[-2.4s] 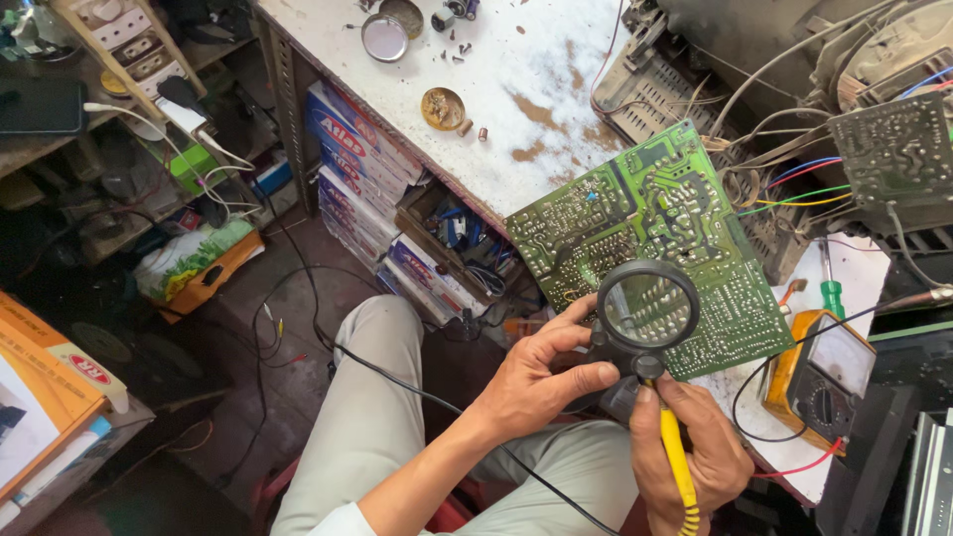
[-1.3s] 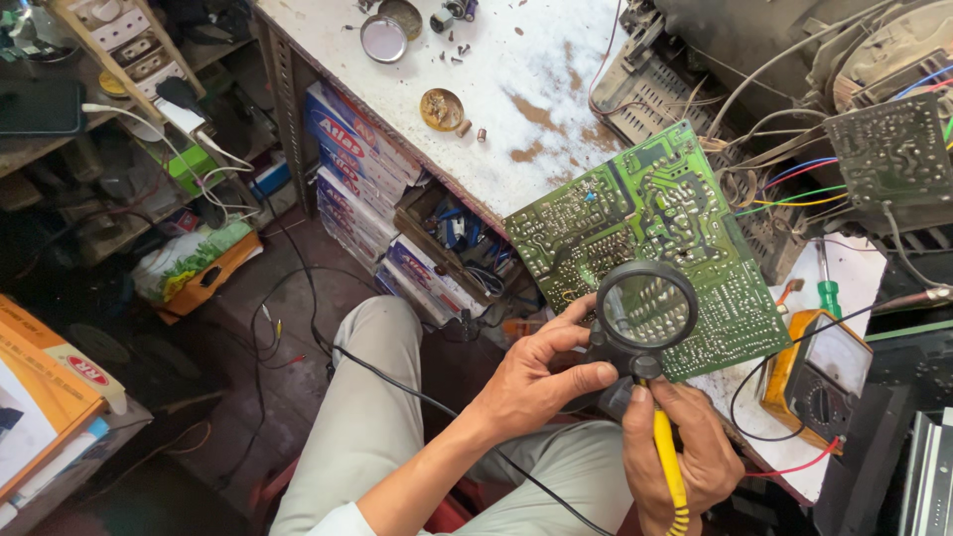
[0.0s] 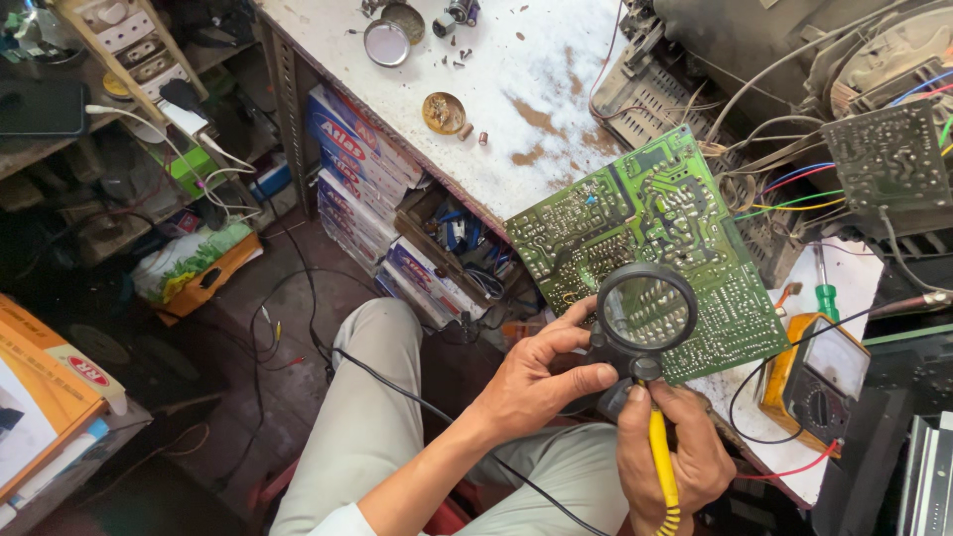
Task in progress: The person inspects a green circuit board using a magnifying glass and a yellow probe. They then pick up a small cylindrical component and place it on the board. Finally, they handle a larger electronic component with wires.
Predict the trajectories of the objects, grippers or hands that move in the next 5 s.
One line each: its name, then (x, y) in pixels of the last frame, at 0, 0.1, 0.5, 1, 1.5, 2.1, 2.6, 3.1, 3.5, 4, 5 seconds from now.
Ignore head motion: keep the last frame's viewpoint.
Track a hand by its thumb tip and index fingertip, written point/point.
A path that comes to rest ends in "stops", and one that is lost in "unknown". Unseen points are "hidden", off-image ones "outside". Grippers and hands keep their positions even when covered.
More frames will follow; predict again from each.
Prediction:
yellow soldering iron: (657, 421) (657, 421) (689, 429) (690, 398) (689, 396) (690, 398) (728, 452) (704, 435) stops
right hand: (643, 390)/(657, 381) (642, 391)/(657, 382) (683, 396)/(683, 386) (706, 389)/(696, 387) (706, 387)/(696, 385) (706, 389)/(697, 392) (717, 430)/(720, 419) (676, 395)/(692, 379) (675, 392)/(690, 373) stops

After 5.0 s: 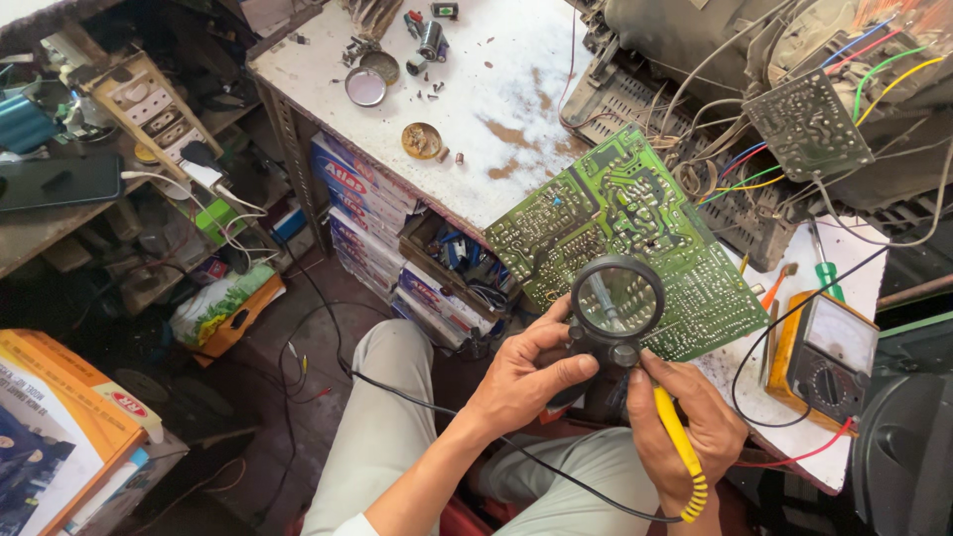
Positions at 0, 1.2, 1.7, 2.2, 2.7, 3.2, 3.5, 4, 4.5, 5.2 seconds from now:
black magnifying glass: (605, 338) (602, 341) (582, 355) (130, 234) (276, 306) (348, 319) (361, 313) (394, 315) (485, 334) (484, 350)
yellow soldering iron: (663, 402) (655, 405) (687, 374) (354, 109) (320, 49) (330, 64) stops
small yellow screwdriver: hidden hidden hidden hidden hidden (772, 289) (772, 289) (806, 304) (834, 381) (867, 381)
metal tweezers: hidden hidden hidden hidden hidden (830, 337) (818, 337) (801, 337) (787, 337) (789, 347)
left hand: (588, 366)/(600, 338) (582, 370)/(594, 342) (559, 385)/(574, 379) (154, 264)/(163, 275) (293, 333)/(294, 314) (362, 358)/(369, 326) (381, 356)/(390, 340) (416, 356)/(413, 340) (505, 394)/(495, 371) (513, 413)/(511, 385)
right hand: (641, 371)/(650, 352) (633, 374)/(643, 357) (681, 372)/(694, 362) (326, 123)/(334, 90) (320, 96)/(323, 40) (832, 370)/(820, 361) (786, 298)/(784, 300) (769, 317)/(771, 319) (794, 375)/(787, 363) (809, 369)/(798, 364)

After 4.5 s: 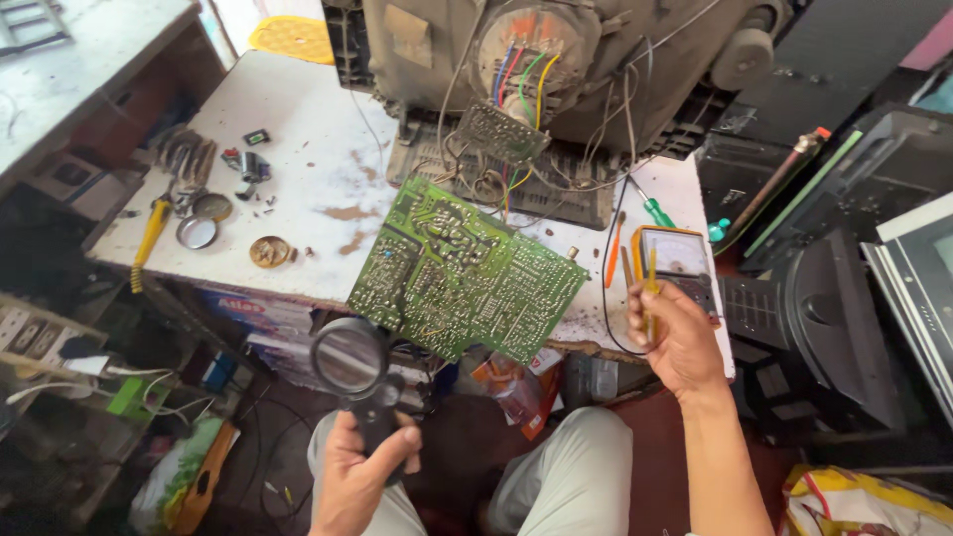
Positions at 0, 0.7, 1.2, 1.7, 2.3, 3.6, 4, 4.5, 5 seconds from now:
black magnifying glass: (369, 392) (372, 406) (449, 363) (360, 402) (451, 341) (447, 349) stops
small yellow screwdriver: (651, 295) (667, 284) (528, 417) (484, 439) (606, 374) (421, 348) (421, 347) (434, 341) (437, 340)
left hand: (408, 435)/(392, 418) (419, 449)/(412, 424) (512, 408)/(508, 387) (426, 412)/(417, 421) (452, 373)/(448, 360) (440, 377)/(445, 352) stops
right hand: (646, 301)/(638, 293) (650, 291)/(647, 290) (549, 421)/(530, 426) (522, 438)/(504, 458) (650, 351)/(617, 356) (439, 324)/(437, 303) (439, 317)/(436, 300) (451, 317)/(449, 298) (452, 322)/(454, 297)

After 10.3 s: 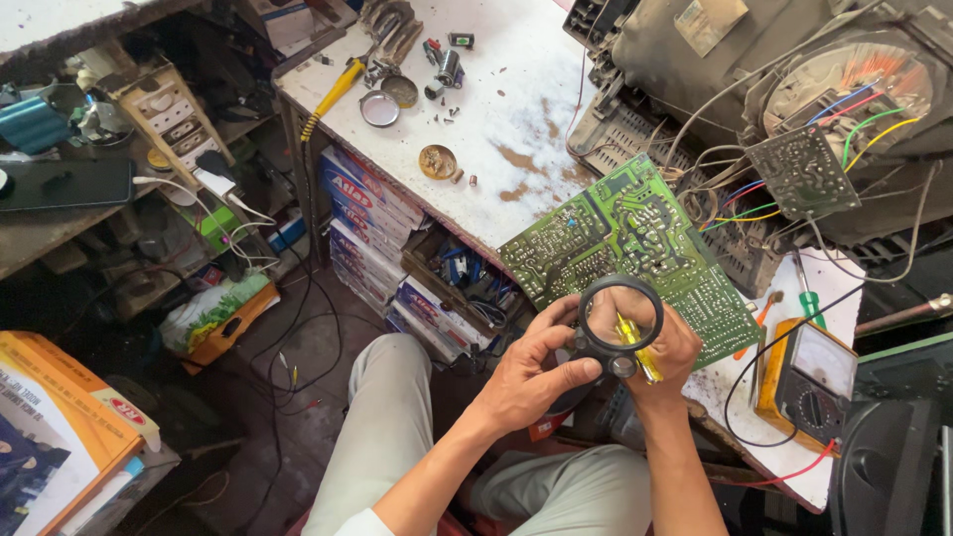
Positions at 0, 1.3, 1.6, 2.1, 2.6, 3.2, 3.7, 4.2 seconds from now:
black magnifying glass: (603, 348) (605, 348) (605, 348) (606, 352) (605, 353) (612, 355) (529, 189) (536, 160)
small yellow screwdriver: (636, 342) (636, 343) (637, 344) (639, 344) (638, 346) (652, 345) (688, 384) (612, 350)
left hand: (594, 372)/(597, 349) (593, 372)/(597, 351) (593, 373)/(598, 352) (595, 375)/(599, 351) (595, 374)/(599, 353) (605, 378)/(609, 352) (533, 208)/(505, 220) (547, 288)/(542, 303)
right hand: (605, 326)/(627, 299) (604, 329)/(626, 300) (604, 328)/(626, 299) (609, 326)/(629, 299) (609, 324)/(625, 298) (623, 325)/(641, 305) (663, 358)/(665, 354) (589, 348)/(594, 334)

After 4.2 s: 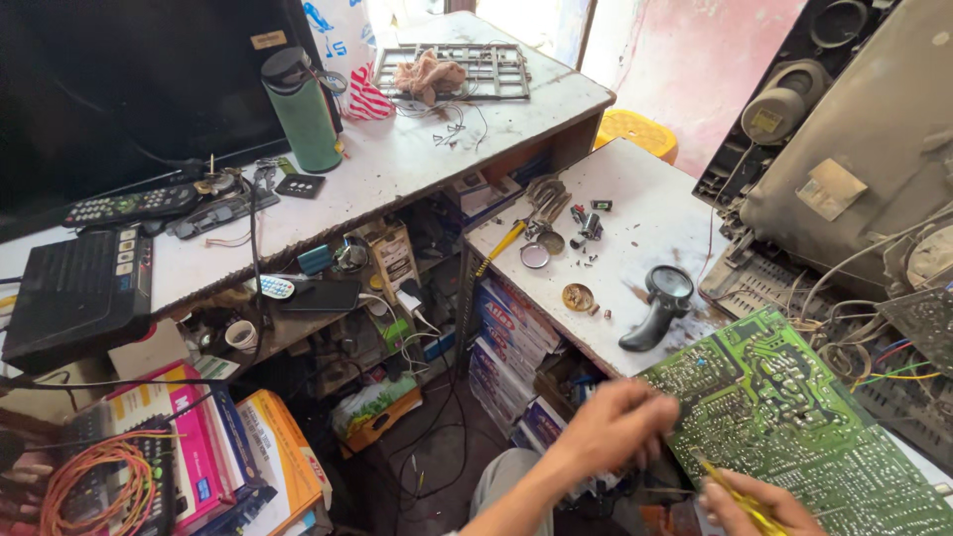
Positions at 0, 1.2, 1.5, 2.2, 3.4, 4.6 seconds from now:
small yellow screwdriver: (742, 500) (587, 285) (596, 287) (760, 434) (742, 452) outside
left hand: (668, 412)/(663, 426) (572, 306)/(557, 262) (574, 305)/(555, 263) (574, 306)/(558, 260) (569, 306)/(551, 258) (551, 300)/(540, 262)
right hand: (714, 493)/(720, 478) (587, 290)/(596, 286) (599, 290)/(603, 287) (790, 463)/(784, 447) (742, 477)/(757, 462) outside

